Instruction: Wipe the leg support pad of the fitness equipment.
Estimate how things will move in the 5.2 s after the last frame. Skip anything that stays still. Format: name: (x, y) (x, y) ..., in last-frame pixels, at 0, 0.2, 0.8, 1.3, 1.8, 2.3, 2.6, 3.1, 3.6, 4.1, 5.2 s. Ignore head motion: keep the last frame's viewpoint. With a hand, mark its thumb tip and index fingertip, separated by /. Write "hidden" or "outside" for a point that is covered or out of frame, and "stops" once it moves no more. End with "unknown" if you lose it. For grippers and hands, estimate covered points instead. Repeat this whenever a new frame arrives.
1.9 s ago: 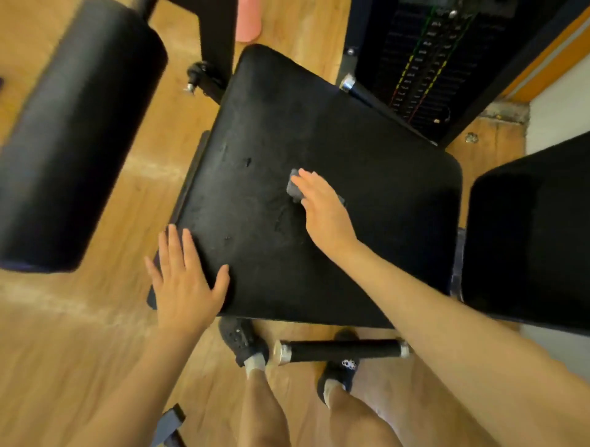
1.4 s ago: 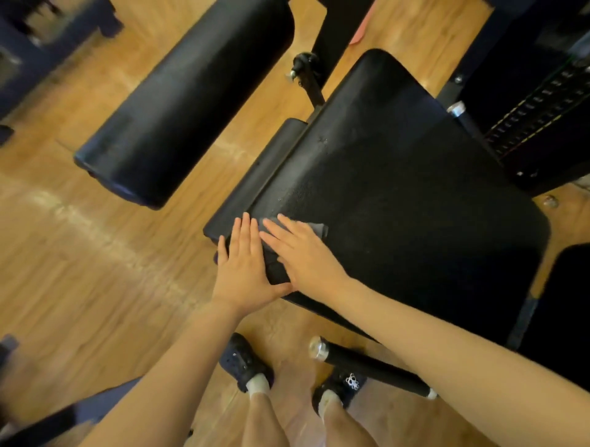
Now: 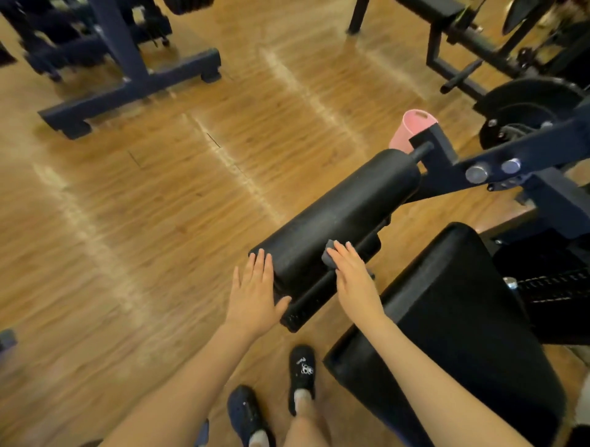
small gray folded towel: (344, 261) (347, 227) (347, 202) (370, 178) (361, 199) (344, 206) (331, 220) (391, 171) (356, 198) (376, 180) (347, 216)
left hand: (290, 288)/(266, 246) (302, 269)/(269, 231) (310, 281)/(272, 251) (314, 260)/(273, 233) (311, 258)/(274, 225) (306, 251)/(277, 238) (304, 254)/(276, 226) (304, 277)/(277, 230) (299, 261)/(274, 222) (315, 269)/(292, 219) (306, 261)/(288, 222)
right hand: (337, 268)/(330, 240) (340, 229)/(330, 207) (343, 209)/(326, 194) (353, 179)/(351, 172) (352, 210)/(339, 192) (331, 210)/(320, 200) (327, 235)/(311, 220) (380, 172)/(375, 161) (350, 206)/(337, 192) (365, 185)/(359, 172) (343, 232)/(329, 211)

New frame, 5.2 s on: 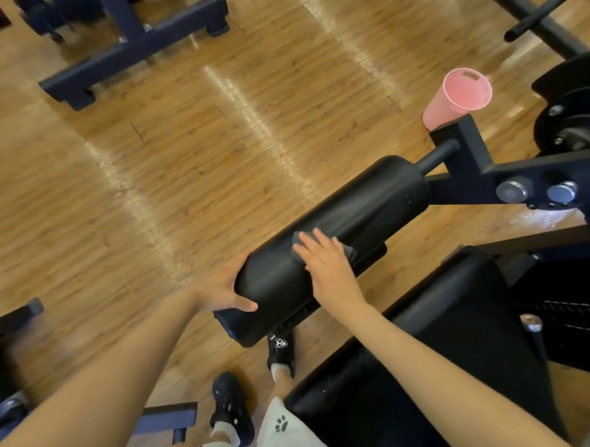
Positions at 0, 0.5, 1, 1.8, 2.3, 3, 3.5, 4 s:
small gray folded towel: (321, 249) (421, 179) (370, 215) (308, 251) (254, 294) (261, 307) (243, 318) (246, 328)
left hand: (262, 306)/(254, 248) (296, 310)/(267, 241) (279, 295)/(271, 242) (253, 309)/(226, 260) (247, 343)/(201, 284) (242, 338)/(211, 275) (229, 329)/(212, 271) (221, 356)/(211, 304)
right hand: (314, 268)/(298, 243) (418, 181)/(420, 162) (365, 231)/(349, 208) (305, 270)/(291, 245) (245, 326)/(228, 293) (265, 332)/(239, 303) (238, 339)/(221, 313) (236, 343)/(243, 316)

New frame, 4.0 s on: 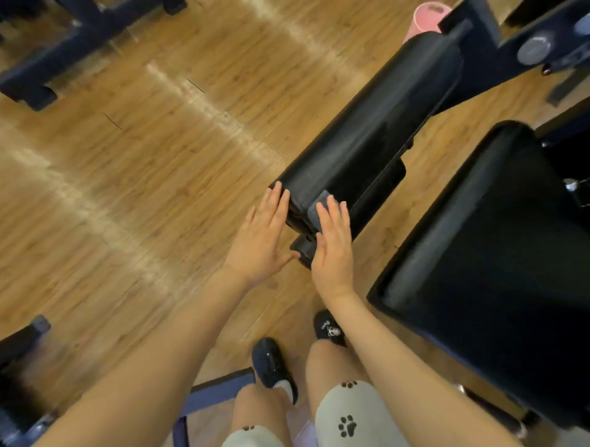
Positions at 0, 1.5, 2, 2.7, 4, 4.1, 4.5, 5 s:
small gray folded towel: (325, 212) (357, 261) (358, 232) (317, 247) (359, 211) (364, 203) (330, 234) (319, 256)
left hand: (303, 252)/(287, 189) (307, 270)/(293, 247) (319, 270)/(300, 238) (323, 269)/(290, 239) (326, 272)/(298, 237) (327, 271)/(304, 237) (327, 270)/(303, 236) (319, 264)/(293, 239)
right hand: (319, 230)/(319, 201) (352, 266)/(354, 254) (355, 238)/(355, 223) (306, 247)/(298, 240) (358, 214)/(354, 203) (364, 205)/(360, 194) (328, 236)/(321, 227) (309, 259)/(301, 248)

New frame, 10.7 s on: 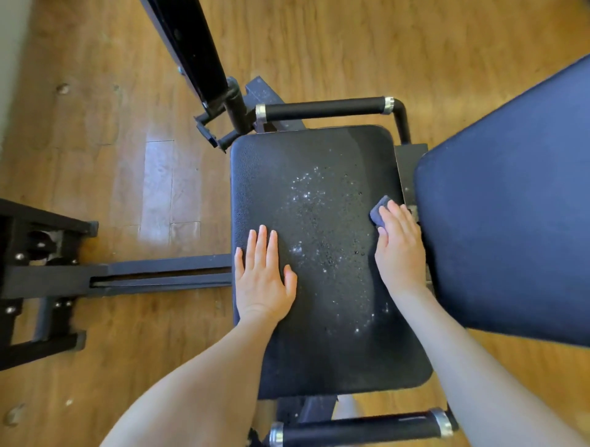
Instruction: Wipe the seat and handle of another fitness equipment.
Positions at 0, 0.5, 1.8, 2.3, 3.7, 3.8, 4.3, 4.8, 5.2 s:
small gray folded towel: (387, 215) (398, 327) (362, 142) (382, 246) (352, 193) (346, 158) (344, 137) (356, 234) (358, 319)
right hand: (385, 230)/(383, 210) (396, 339)/(391, 319) (357, 153)/(343, 127) (376, 267)/(360, 235) (356, 211)/(332, 193) (349, 170)/(328, 156) (340, 148)/(323, 126) (347, 254)/(332, 227) (349, 332)/(330, 304)

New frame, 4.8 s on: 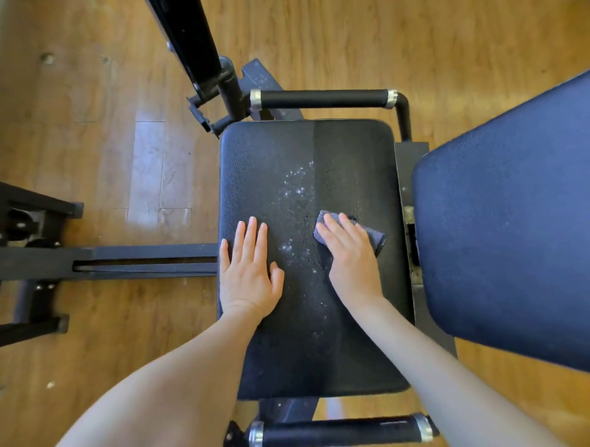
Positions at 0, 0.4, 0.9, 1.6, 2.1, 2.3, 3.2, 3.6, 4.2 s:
small gray folded towel: (348, 234) (345, 323) (338, 392) (321, 123) (324, 174) (325, 224) (328, 384) (330, 377) (296, 353)
left hand: (273, 259)/(261, 221) (272, 256)/(259, 219) (270, 258)/(258, 219) (272, 261)/(261, 226) (273, 261)/(261, 227) (273, 258)/(262, 222) (246, 291)/(236, 257) (265, 370)/(228, 338) (257, 407)/(222, 388)
right hand: (339, 254)/(324, 225) (335, 335)/(318, 306) (330, 411)/(306, 381) (318, 131)/(300, 113) (319, 194)/(301, 170) (318, 245)/(299, 218) (321, 416)/(298, 378) (338, 445)/(303, 404) (315, 379)/(292, 389)

